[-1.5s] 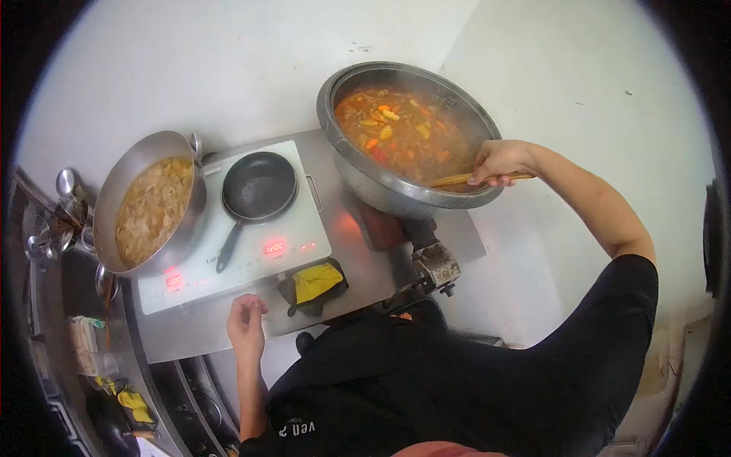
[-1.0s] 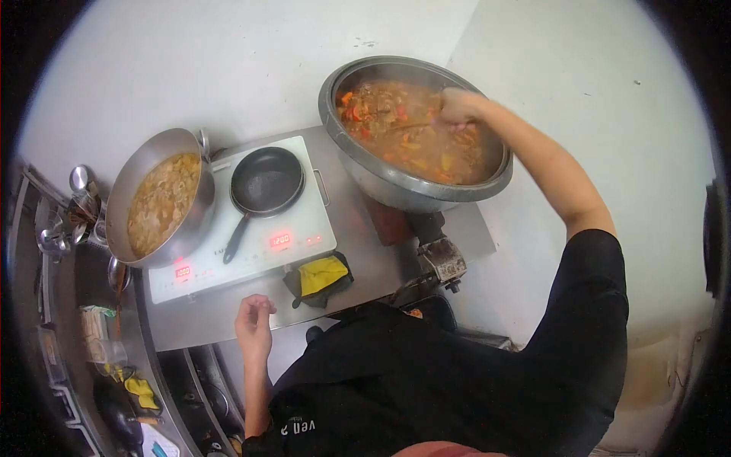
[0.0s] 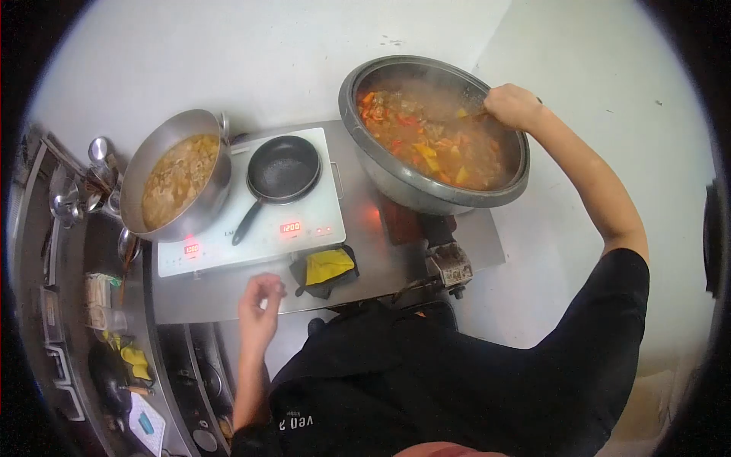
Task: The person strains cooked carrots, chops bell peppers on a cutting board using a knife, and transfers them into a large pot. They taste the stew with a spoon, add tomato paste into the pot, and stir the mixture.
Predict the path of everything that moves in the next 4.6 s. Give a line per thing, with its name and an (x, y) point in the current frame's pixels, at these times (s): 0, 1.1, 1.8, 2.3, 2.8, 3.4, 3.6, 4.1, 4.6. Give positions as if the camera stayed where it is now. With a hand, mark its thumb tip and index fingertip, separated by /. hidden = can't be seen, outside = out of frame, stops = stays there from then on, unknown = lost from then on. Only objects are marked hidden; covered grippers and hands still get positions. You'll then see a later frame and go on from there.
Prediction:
wooden spatula: (471, 118) (477, 94) (491, 180) (462, 146) (465, 75) (480, 103) (534, 128) (504, 183) (456, 150)
left hand: (276, 286)/(275, 283) (450, 383)/(480, 368) (239, 298)/(234, 285) (261, 290)/(256, 278) (270, 306)/(262, 295) (266, 304)/(260, 293) (266, 294)/(260, 283) stops
right hand: (499, 108)/(500, 110) (484, 91)/(485, 89) (522, 168)/(535, 175) (463, 140)/(476, 148) (488, 73)/(489, 73) (520, 102)/(522, 101) (568, 115)/(568, 117) (530, 184)/(528, 179) (483, 163)/(483, 162)

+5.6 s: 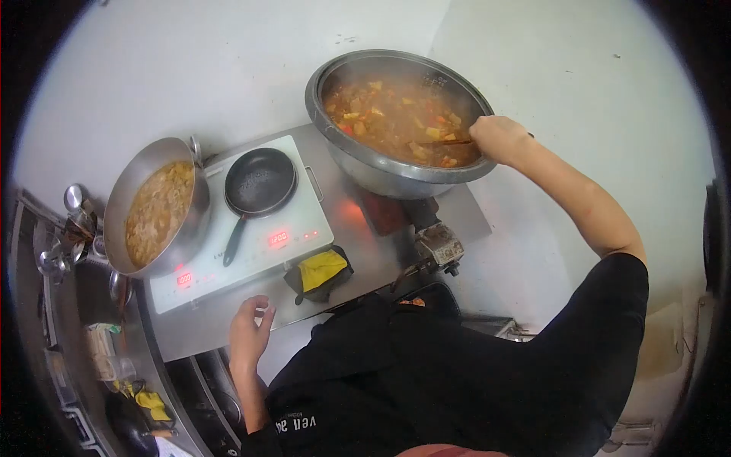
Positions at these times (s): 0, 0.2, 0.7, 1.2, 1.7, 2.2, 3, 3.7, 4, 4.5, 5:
wooden spatula: (455, 142) (441, 124) (465, 108) (474, 154) (418, 122) (489, 114) (483, 87) (443, 80) (404, 83) (441, 120) (390, 126)
metal tasting spoon: hidden hidden hidden hidden hidden hidden hidden (480, 210) (425, 238) (317, 256) (300, 259)
left hand: (272, 311)/(265, 303) (274, 310)/(267, 302) (289, 314)/(282, 307) (305, 338)/(309, 314) (430, 368)/(455, 349) (483, 192)/(473, 194) (447, 176)/(444, 176) (480, 230)/(482, 233) (404, 263)/(411, 265) (296, 285)/(305, 291) (286, 284)/(289, 295)
right hand: (485, 141)/(486, 143) (468, 128)/(469, 131) (479, 104)/(481, 102) (493, 151)/(506, 152) (432, 125)/(445, 128) (526, 133)/(523, 129) (515, 105)/(518, 105) (460, 72)/(462, 72) (425, 78)/(427, 76) (488, 104)/(491, 100) (415, 122)/(412, 122)

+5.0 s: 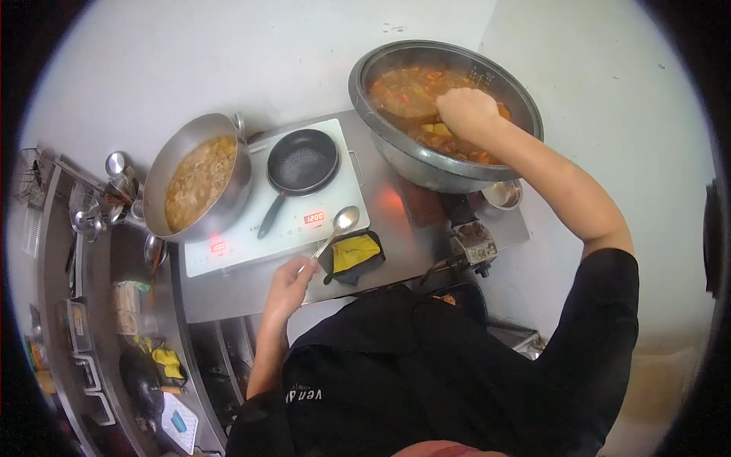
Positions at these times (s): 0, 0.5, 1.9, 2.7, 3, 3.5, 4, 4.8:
wooden spatula: (429, 117) (455, 72) (477, 111) (519, 105) (516, 113) (560, 97) (533, 93) (482, 93)
metal tasting spoon: (330, 239) (306, 250) (300, 197) (411, 118) (413, 117) (443, 163) (483, 341) (363, 248)
left hand: (313, 262)/(315, 273) (292, 279)/(299, 285) (278, 231)/(281, 234) (390, 119)/(377, 118) (394, 118)/(381, 119) (388, 156)/(371, 151) (358, 380)/(340, 317) (271, 264)/(256, 241)
right hand: (455, 114)/(453, 114) (473, 58)/(480, 56) (491, 116)/(503, 118) (578, 148)/(580, 149) (579, 154)/(581, 151) (606, 139)/(607, 141) (576, 117)/(580, 117) (512, 95)/(516, 94)

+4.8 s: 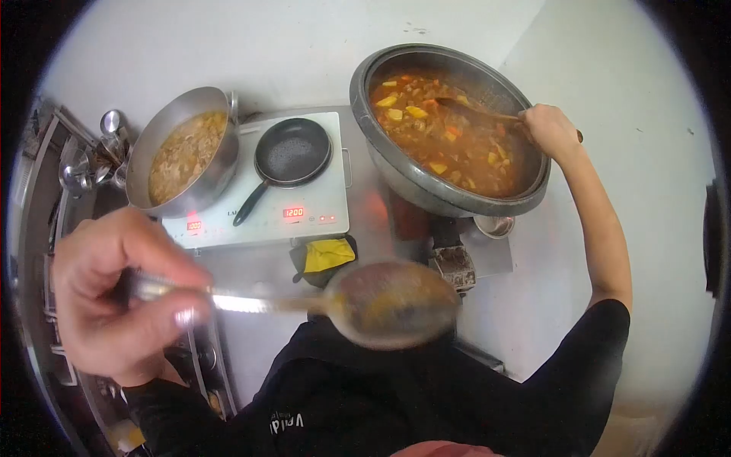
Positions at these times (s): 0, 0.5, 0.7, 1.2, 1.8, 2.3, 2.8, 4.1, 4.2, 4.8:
wooden spatula: (493, 117) (521, 116) (531, 143) (508, 180) (514, 123) (526, 115) (531, 115) (590, 187) (596, 239) (499, 251)
metal tasting spoon: (299, 304) (245, 206) (219, 205) (189, 204) (339, 107) (405, 107) (403, 107) (443, 380) (480, 301) (488, 221)
left hand: (193, 310)/(181, 278) (183, 219)/(175, 211) (164, 224)/(159, 215) (144, 225)/(140, 219) (302, 110)/(295, 110) (385, 102)/(376, 100) (377, 102)/(366, 102) (362, 362)/(372, 345) (437, 297)/(447, 292) (485, 232)/(488, 236)
right hand: (526, 125)/(530, 124) (545, 118)/(550, 120) (546, 144)/(555, 141) (536, 190)/(549, 192) (553, 149)/(564, 148) (584, 179)/(593, 183) (587, 184)/(592, 181) (602, 251)/(595, 251) (601, 299)/(592, 298) (501, 271)/(495, 265)

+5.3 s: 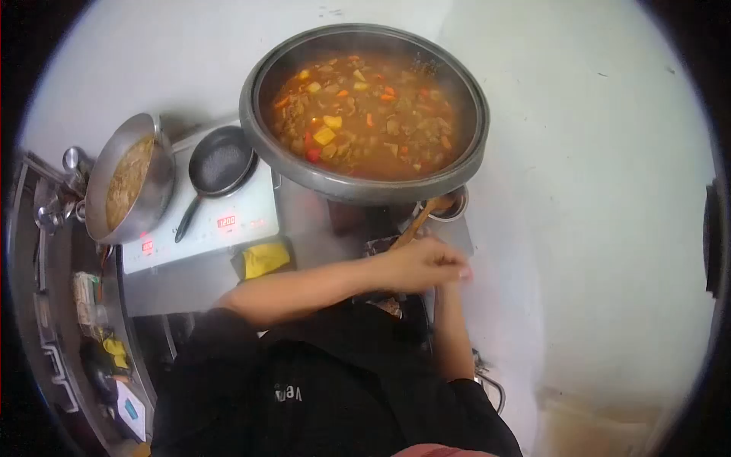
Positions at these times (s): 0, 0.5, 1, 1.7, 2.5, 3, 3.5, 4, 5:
green tomato paste pouch: (93, 279) (93, 279) (93, 279) (90, 274) (54, 243) (187, 119) (261, 61) (295, 56) (327, 56)
left hand: (459, 270)/(460, 271) outside (78, 325)/(89, 324) (90, 264)/(88, 279) (40, 240)/(48, 236) (147, 90)/(158, 90) (248, 31)/(233, 39) (298, 22)/(275, 29) (342, 27)/(323, 33)
right hand: (433, 234)/(427, 229) (369, 271)/(351, 264) (64, 390)/(72, 386) unknown

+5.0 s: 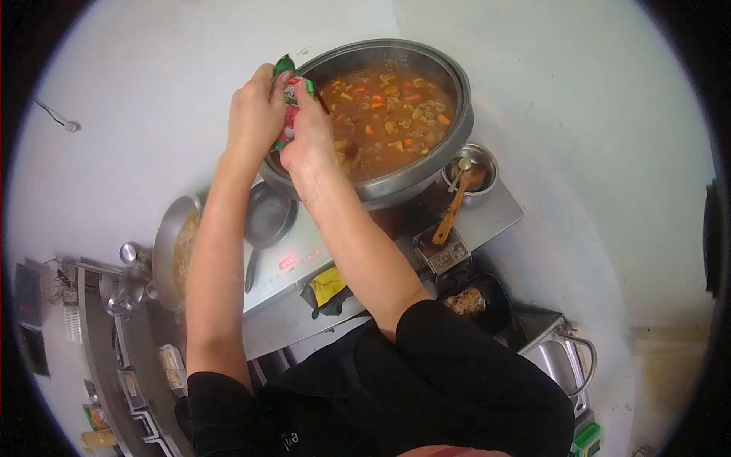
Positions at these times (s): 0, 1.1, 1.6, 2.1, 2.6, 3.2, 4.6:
green tomato paste pouch: (292, 98) (293, 98) (281, 116) (286, 109) (282, 116) (289, 115) (168, 217)
left hand: (286, 73)/(277, 84) (285, 82)/(276, 92) (259, 84)/(263, 97) (270, 85)/(267, 91) (266, 83)/(263, 95) (276, 83)/(271, 92) (151, 226)/(160, 220)
right hand: (296, 85)/(284, 86) (306, 84)/(292, 86) (263, 103)/(259, 107) (281, 96)/(272, 97) (282, 114)/(279, 109) (297, 91)/(287, 93) (445, 192)/(458, 194)

